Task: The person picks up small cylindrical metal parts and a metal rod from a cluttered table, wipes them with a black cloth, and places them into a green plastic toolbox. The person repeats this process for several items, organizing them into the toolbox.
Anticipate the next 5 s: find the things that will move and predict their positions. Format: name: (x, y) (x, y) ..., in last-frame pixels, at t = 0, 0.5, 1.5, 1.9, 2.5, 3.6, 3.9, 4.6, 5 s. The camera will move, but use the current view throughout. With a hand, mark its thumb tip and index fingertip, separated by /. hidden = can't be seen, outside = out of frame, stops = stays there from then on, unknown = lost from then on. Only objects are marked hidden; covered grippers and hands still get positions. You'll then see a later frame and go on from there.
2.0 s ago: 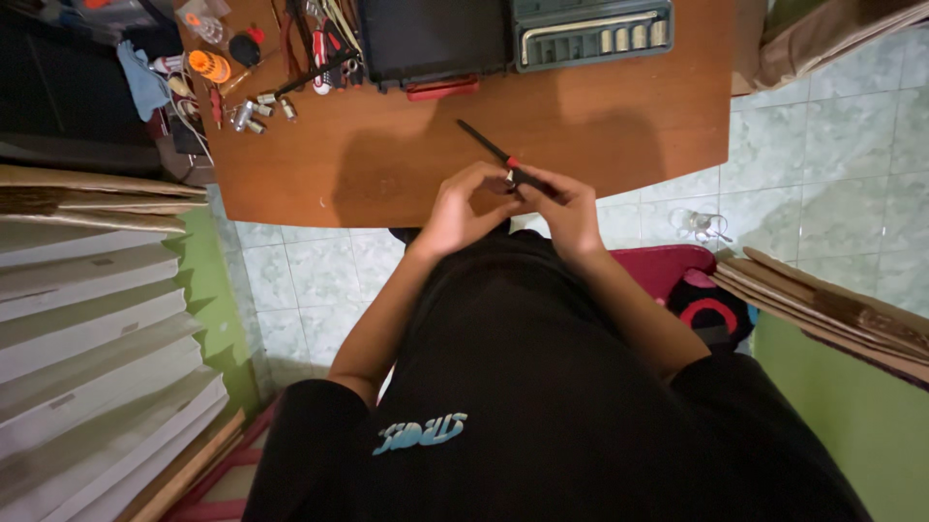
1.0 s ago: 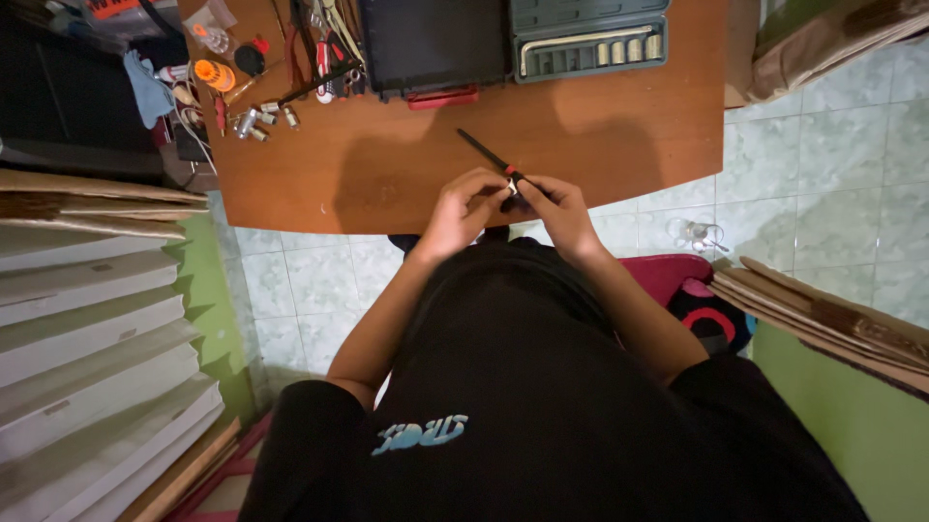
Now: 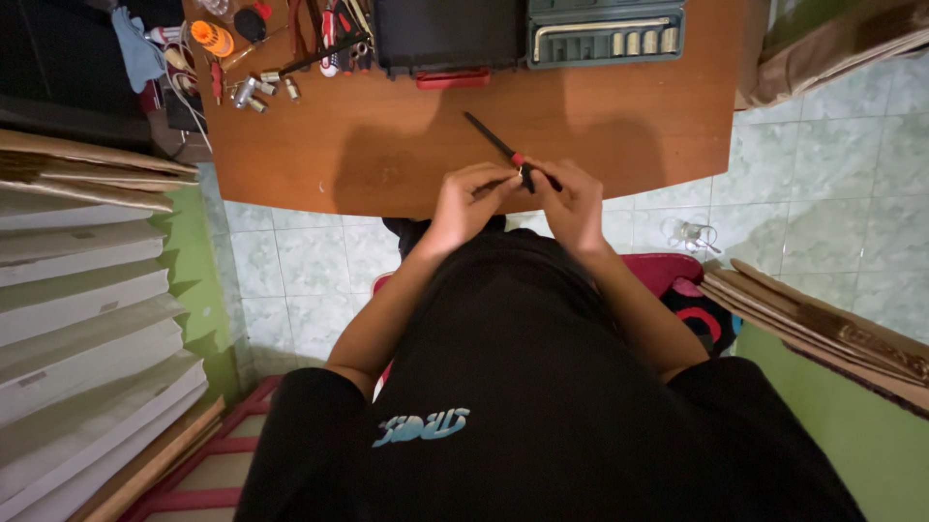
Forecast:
black cloth: (536, 178) (527, 184) (536, 180) (532, 185) (527, 185) (499, 213) (503, 211) (508, 205) (499, 206)
chrome metal socket: (520, 175) (518, 175) (513, 173) (510, 178) (518, 180) (477, 202) (481, 207) (483, 211) (475, 208)
left hand: (512, 185)/(514, 176) (509, 187)/(513, 176) (505, 178)/(511, 174) (504, 188)/(508, 178) (507, 191)/(507, 180) (469, 214)/(470, 205) stops
right hand: (534, 175)/(527, 157) (534, 175)/(521, 165) (527, 189)/(525, 161) (522, 193)/(516, 169) (536, 181)/(522, 169) (493, 237)/(486, 212) (495, 220)/(496, 195) (505, 203)/(501, 188) (494, 218)/(494, 198)

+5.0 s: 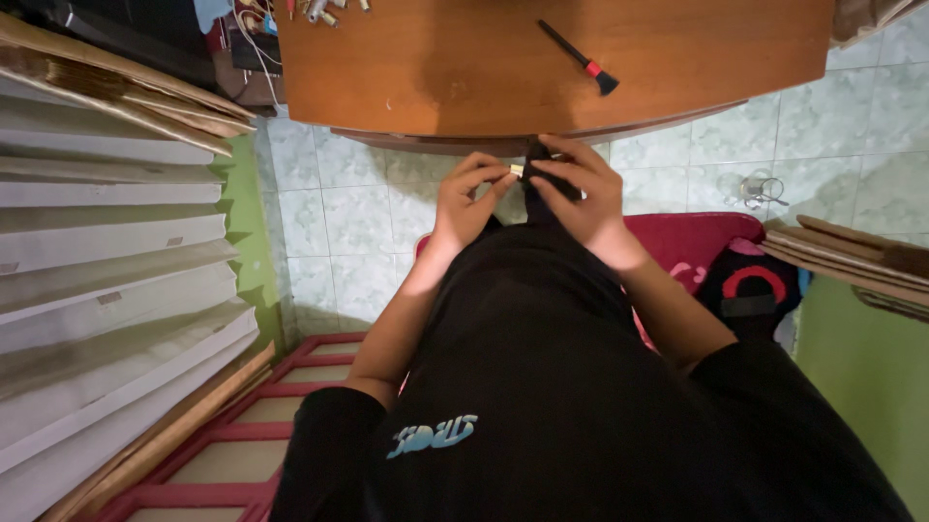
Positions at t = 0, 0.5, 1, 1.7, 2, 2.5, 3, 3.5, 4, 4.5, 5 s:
black cloth: (544, 170) (539, 178) (552, 168) (623, 92) (651, 80) (637, 92) (627, 84) (649, 78) stops
chrome metal socket: (517, 171) (517, 170) (522, 154) (588, 110) (609, 91) (606, 86) (610, 86) (618, 83) (624, 99) (644, 61) (649, 33)
left hand: (509, 181)/(510, 172) (515, 182)/(514, 172) (520, 164)/(521, 156) (587, 105)/(588, 92) (616, 74)/(620, 63) (627, 62)/(627, 55) (625, 68)/(626, 58) (631, 62)/(624, 40) (635, 77)/(642, 22) (647, 63)/(637, 14) (664, 59)/(639, 6)
right hand: (538, 183)/(539, 161) (539, 174)/(530, 162) (539, 177)/(542, 149) (624, 93)/(614, 84) (650, 74)/(644, 66) (632, 97)/(632, 79) (641, 93)/(642, 75) (660, 78)/(662, 37) (656, 89)/(657, 51) (669, 49)/(675, 23) (669, 25)/outside

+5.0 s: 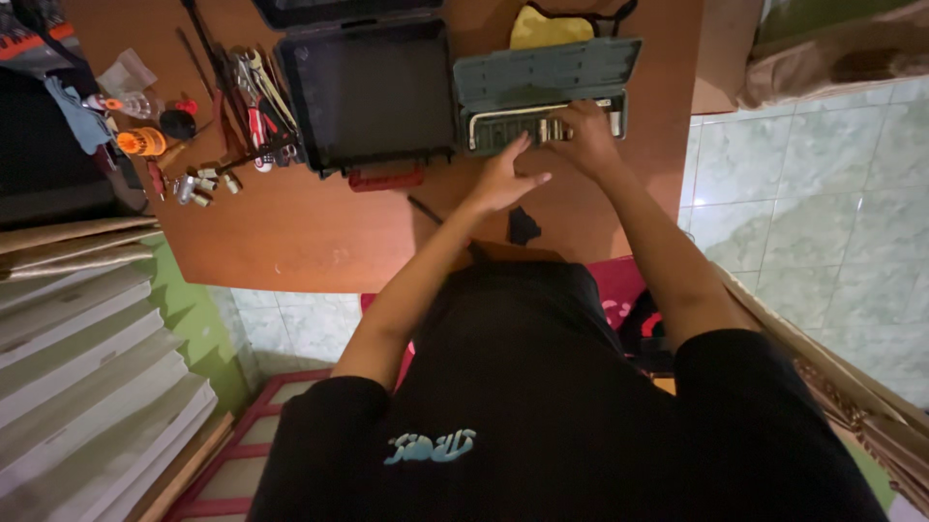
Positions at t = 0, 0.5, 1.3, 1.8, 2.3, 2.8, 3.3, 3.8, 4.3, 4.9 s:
black cloth: (523, 226) (523, 226) (523, 226) (523, 226) (523, 226) (513, 251) (501, 262) (393, 332) (312, 431) (298, 465)
chrome metal socket: (543, 130) (542, 128) (543, 127) (542, 127) (512, 126) stops
left hand: (550, 177)/(523, 126) (550, 178)/(529, 129) (549, 177)/(533, 128) (554, 177)/(533, 129) (531, 195)/(518, 152) (484, 252)/(472, 218) (457, 288)/(445, 262) (391, 321)/(380, 298) (349, 364)/(350, 353) (344, 372)/(339, 380)
right hand: (550, 145)/(550, 119) (549, 143)/(551, 119) (548, 140)/(549, 119) (547, 141)/(548, 113) (570, 158)/(571, 144) (514, 228)/(536, 208) (499, 230)/(509, 216) (418, 285)/(426, 271) (348, 368)/(349, 361) (328, 393)/(323, 387)

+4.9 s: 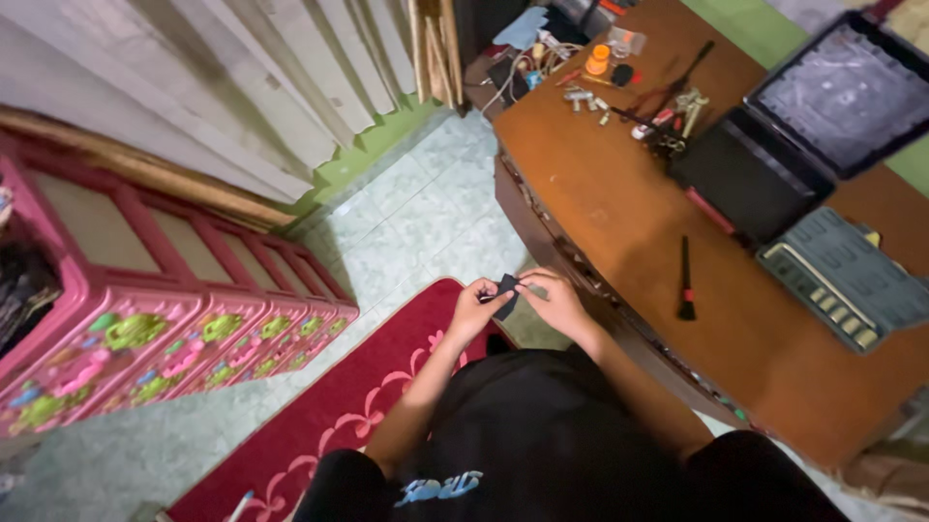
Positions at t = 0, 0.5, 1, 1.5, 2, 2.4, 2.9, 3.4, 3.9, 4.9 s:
black cloth: (504, 297) (519, 297) (526, 305) (524, 314) (526, 290) (561, 264) (589, 190) (605, 182) (613, 178) (619, 179)
left hand: (510, 294)/(498, 294) (508, 300)/(505, 298) (520, 303)/(512, 282) (526, 299)/(529, 304) (523, 284)/(531, 286) (541, 261)/(542, 271) (570, 211)/(562, 213) (577, 181)/(574, 193) (583, 193)/(583, 186) (584, 190)/(592, 170)
right hand: (520, 290)/(521, 284) (523, 289)/(531, 291) (531, 276)/(539, 285) (548, 262)/(538, 276) (546, 285)/(532, 289) (566, 248)/(561, 255) (597, 211)/(599, 205) (616, 183)/(610, 180) (622, 193)/(618, 175) (631, 197)/(630, 198)

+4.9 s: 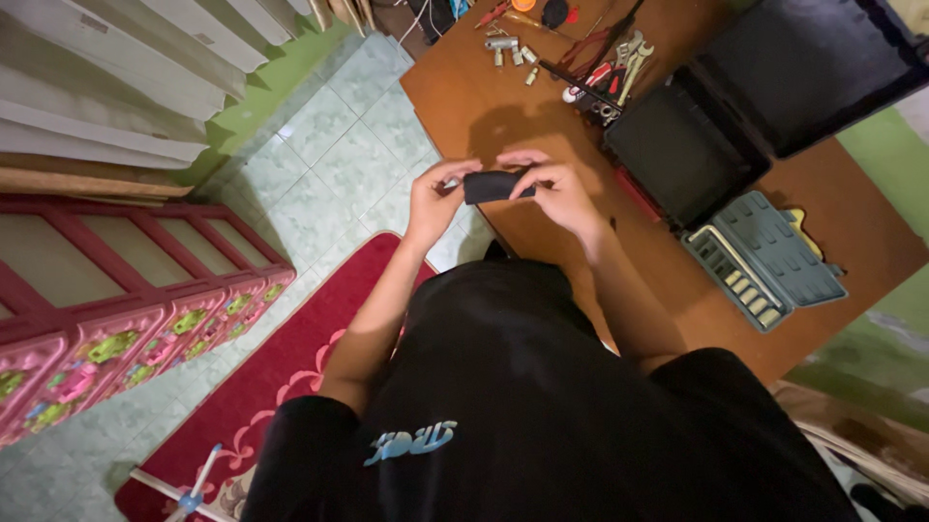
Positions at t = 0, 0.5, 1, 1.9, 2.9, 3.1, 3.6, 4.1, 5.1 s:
black cloth: (495, 186) (490, 193) (493, 190) (479, 147) (512, 124) (508, 123) (504, 122) (505, 129) (517, 226)
chrome metal socket: (531, 75) (531, 75) (531, 75) (531, 75) (531, 75) (531, 75) (497, 58) (490, 73) (502, 229)
left hand: (471, 184)/(476, 162) (461, 194)/(476, 193) (462, 184)/(468, 165) (462, 146)/(465, 113) (491, 79)/(492, 57) (501, 75)/(493, 63) (503, 85)/(489, 82) (488, 96)/(481, 104) (492, 235)/(496, 240)
right hand: (517, 194)/(514, 198) (517, 186)/(507, 190) (509, 197)/(511, 166) (490, 165)/(494, 165) (518, 135)/(518, 133) (518, 130)/(519, 132) (512, 131)/(517, 137) (513, 133)/(512, 138) (517, 230)/(516, 223)

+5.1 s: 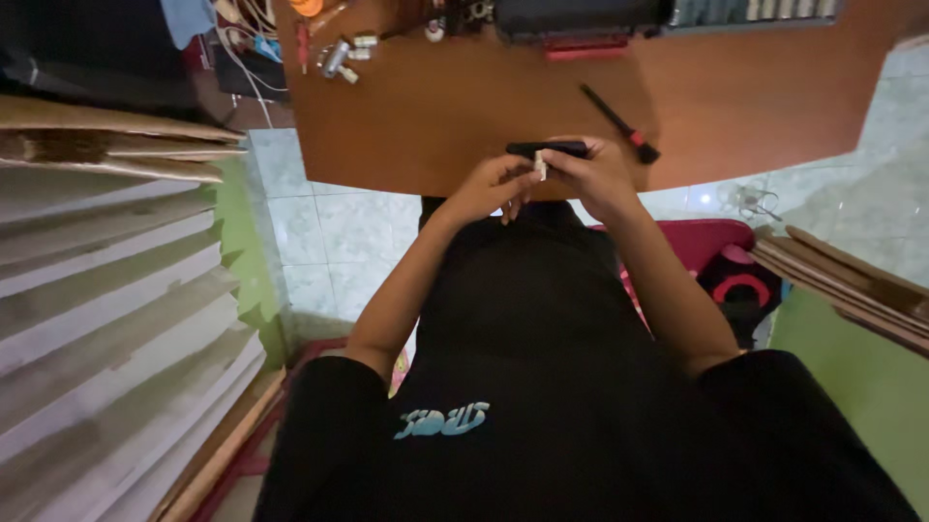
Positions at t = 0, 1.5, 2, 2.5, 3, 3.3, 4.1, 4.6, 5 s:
black cloth: (546, 148) (599, 145) (605, 146) (605, 155) (573, 166) (600, 136) (639, 167) (625, 159) (630, 156)
chrome metal socket: (540, 165) (569, 158) (572, 150) (578, 152) (588, 145) (589, 160) stops
left hand: (535, 177)/(540, 176) (569, 176)/(556, 145) (564, 165)/(557, 134) (570, 163)/(572, 127) (560, 172)/(575, 131) (576, 173)/(579, 134) stops
right hand: (549, 151)/(542, 146) (602, 143)/(606, 145) (606, 150)/(612, 142) (616, 176)/(604, 144) (595, 202)/(576, 173) (618, 165)/(613, 143) (653, 144)/(651, 168) (626, 160)/(622, 152) (629, 156)/(660, 143)

